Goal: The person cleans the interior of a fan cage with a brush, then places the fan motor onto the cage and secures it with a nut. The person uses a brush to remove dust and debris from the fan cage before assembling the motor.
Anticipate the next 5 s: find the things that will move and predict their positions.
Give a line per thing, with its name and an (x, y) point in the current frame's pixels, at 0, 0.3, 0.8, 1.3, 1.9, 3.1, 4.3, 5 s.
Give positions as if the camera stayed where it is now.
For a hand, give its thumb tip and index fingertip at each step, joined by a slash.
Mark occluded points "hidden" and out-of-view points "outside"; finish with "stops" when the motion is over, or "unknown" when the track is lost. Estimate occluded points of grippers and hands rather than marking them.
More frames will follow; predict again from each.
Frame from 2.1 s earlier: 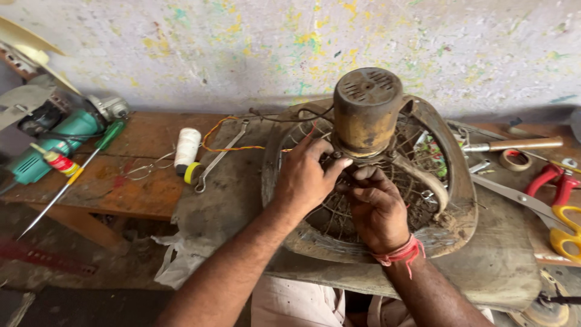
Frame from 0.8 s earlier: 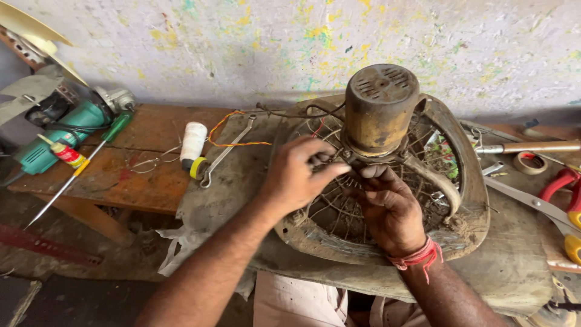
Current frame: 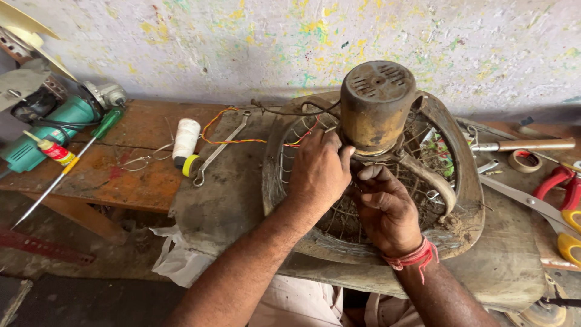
dusty fan cage with motor: (374, 163) (374, 163) (374, 163) (374, 163) (374, 163) (374, 163) (373, 165) (397, 168)
small round yellow tin: (191, 165) (191, 165) (191, 165) (174, 150) hidden (155, 160) stops
left hand: (352, 150)/(337, 147) (348, 153)/(338, 147) (300, 149)/(294, 135) (182, 146)/(173, 140) (172, 161)/(173, 150) (212, 153)/(195, 138) (275, 173)/(269, 176) (288, 203)/(292, 202)
right hand: (369, 200)/(365, 174) (368, 201)/(365, 175) (369, 200)/(367, 178) (364, 200)/(361, 178) (366, 202)/(359, 179) (368, 201)/(359, 177) (450, 222)/(481, 206) (500, 271)/(475, 258)

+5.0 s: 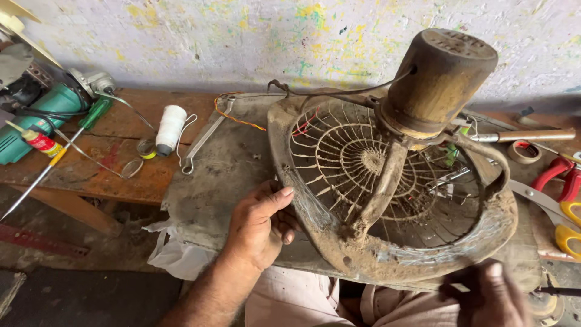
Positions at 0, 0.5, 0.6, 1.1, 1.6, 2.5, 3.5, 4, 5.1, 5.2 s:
dusty fan cage with motor: (399, 156) (419, 153) (433, 150) (432, 160) (426, 161) (404, 148) (408, 153) stops
left hand: (287, 191)/(292, 191) (356, 265)/(371, 240) (366, 263)/(371, 241) (328, 137)/(317, 139) (336, 131)/(324, 129) (253, 155)/(252, 141) (371, 182)/(361, 176) (397, 164)/(398, 167) (409, 166)/(406, 171) (404, 169)/(403, 171)
right hand: (500, 260)/(474, 247) (541, 213)/(518, 202) (552, 205)/(529, 194) (535, 196)/(519, 196) (524, 200)/(533, 194) (503, 124)/(507, 117) (385, 191)/(383, 171) (394, 184)/(403, 175) (401, 184)/(412, 178) (402, 186)/(412, 180)

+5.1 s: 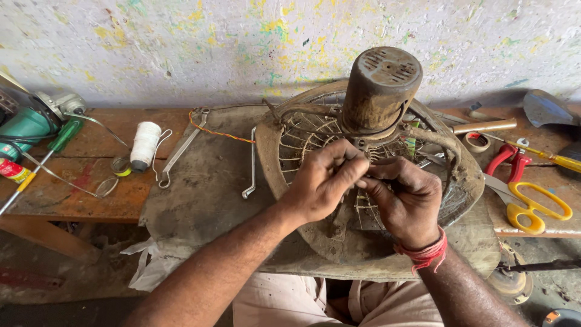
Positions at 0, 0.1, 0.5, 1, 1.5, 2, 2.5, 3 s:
left hand: (364, 165)/(362, 169) (359, 168)/(359, 170) (326, 150)/(335, 161) (359, 173)/(360, 172) (349, 149)/(352, 162) (364, 177)/(359, 170) (368, 179)/(348, 148) (364, 174)/(351, 152)
right hand: (359, 182)/(369, 175) (361, 184)/(369, 177) (383, 170)/(387, 164) (375, 177)/(379, 166) (376, 180)/(379, 171) (431, 69)/(414, 77) (409, 88)/(393, 82) (409, 88)/(393, 85)

